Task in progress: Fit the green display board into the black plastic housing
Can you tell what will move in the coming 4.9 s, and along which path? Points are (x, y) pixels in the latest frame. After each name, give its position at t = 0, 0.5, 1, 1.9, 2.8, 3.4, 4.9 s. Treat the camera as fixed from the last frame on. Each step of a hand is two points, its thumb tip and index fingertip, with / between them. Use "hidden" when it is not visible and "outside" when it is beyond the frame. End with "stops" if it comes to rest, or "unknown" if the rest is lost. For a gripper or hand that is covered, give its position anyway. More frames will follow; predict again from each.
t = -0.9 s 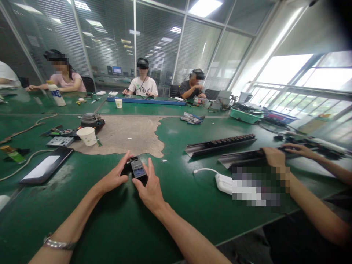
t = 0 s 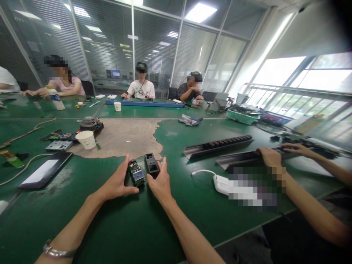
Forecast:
black plastic housing: (152, 165) (151, 161) (140, 164) (139, 173) (156, 161) (155, 166) (139, 170)
right hand: (150, 175)/(165, 157) (149, 170)/(166, 154) (138, 173)/(154, 153) (135, 187)/(151, 161) (155, 172)/(170, 154) (153, 176)/(169, 158) (137, 182)/(153, 158)

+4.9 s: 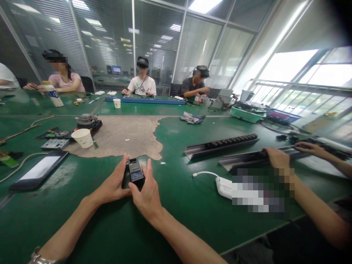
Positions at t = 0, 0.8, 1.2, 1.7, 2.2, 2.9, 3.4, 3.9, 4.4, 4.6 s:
black plastic housing: (136, 172) (141, 162) (149, 165) (151, 164) (140, 164) (136, 171) (136, 172) (142, 160) (151, 165) (151, 165)
right hand: (133, 184)/(151, 159) (139, 174)/(159, 153) (147, 171)/(164, 154) (149, 173)/(164, 156) (139, 173)/(158, 152) (132, 183)/(150, 158) (132, 185)/(150, 160) (141, 173)/(161, 152) (149, 174)/(165, 156) (148, 174)/(165, 157)

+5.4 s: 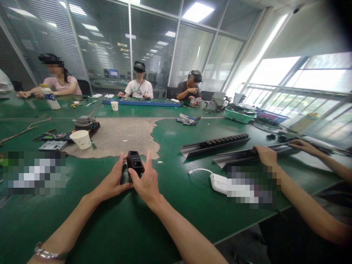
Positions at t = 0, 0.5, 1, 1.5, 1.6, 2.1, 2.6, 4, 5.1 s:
black plastic housing: (135, 163) (133, 168) (133, 170) (143, 157) (148, 159) (149, 163) (138, 161) (134, 166) (143, 159)
green display board: (130, 176) (132, 173) (133, 171) (133, 170) (133, 170) (132, 171) (132, 173) (134, 169) (133, 169)
right hand: (133, 170)/(151, 151) (129, 177)/(147, 154) (130, 180)/(146, 157) (142, 168)/(160, 149) (146, 167)/(164, 149) (147, 172)/(163, 155) (136, 169)/(155, 149) (132, 177)/(148, 154) (143, 168)/(160, 150)

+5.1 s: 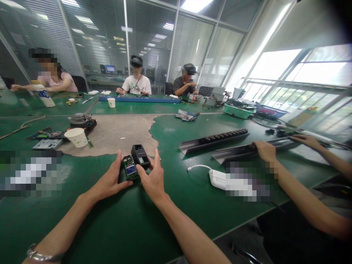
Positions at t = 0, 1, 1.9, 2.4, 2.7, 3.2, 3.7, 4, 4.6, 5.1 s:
black plastic housing: (140, 157) (130, 164) (134, 158) (145, 160) (145, 161) (145, 162) (136, 158) (132, 160) (132, 167) (131, 165)
right hand: (141, 166)/(157, 147) (127, 174)/(143, 150) (134, 169)/(152, 148) (145, 170)/(160, 151) (145, 170)/(159, 153) (144, 171)/(159, 152) (135, 167)/(153, 146) (130, 169)/(145, 145) (128, 179)/(146, 154) (129, 174)/(145, 152)

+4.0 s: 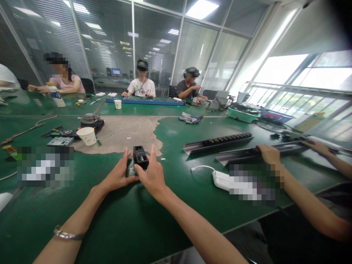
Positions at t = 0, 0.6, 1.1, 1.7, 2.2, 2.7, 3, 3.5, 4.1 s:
black plastic housing: (140, 158) (140, 164) (140, 162) (154, 157) (153, 160) (144, 156) (140, 158) (139, 164) (148, 153)
right hand: (138, 166)/(153, 145) (136, 175)/(153, 152) (137, 171)/(152, 150) (154, 164)/(168, 149) (152, 168)/(166, 152) (144, 160)/(160, 146) (138, 163)/(153, 145) (134, 175)/(152, 154) (147, 161)/(164, 145)

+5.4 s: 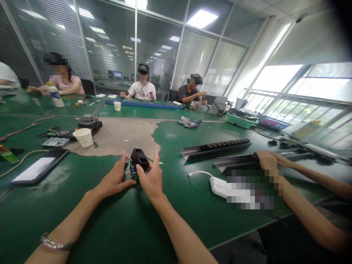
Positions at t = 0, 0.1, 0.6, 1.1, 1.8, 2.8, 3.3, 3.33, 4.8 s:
black plastic housing: (140, 159) (138, 160) (135, 166) (136, 167) (150, 161) (140, 158) (135, 167) stops
left hand: (134, 181)/(125, 153) (134, 181)/(125, 153) (133, 181)/(125, 153) (134, 185)/(126, 154) (134, 181)/(125, 153) (131, 179)/(121, 152) (123, 163)/(117, 150) (123, 162)/(118, 150) (125, 157)/(128, 154)
right hand: (140, 166)/(157, 150) (138, 166)/(155, 150) (134, 173)/(151, 153) (133, 177)/(149, 157) (152, 167)/(167, 152) (140, 163)/(157, 147) (134, 177)/(148, 156) (133, 178)/(147, 156) (136, 175)/(146, 157)

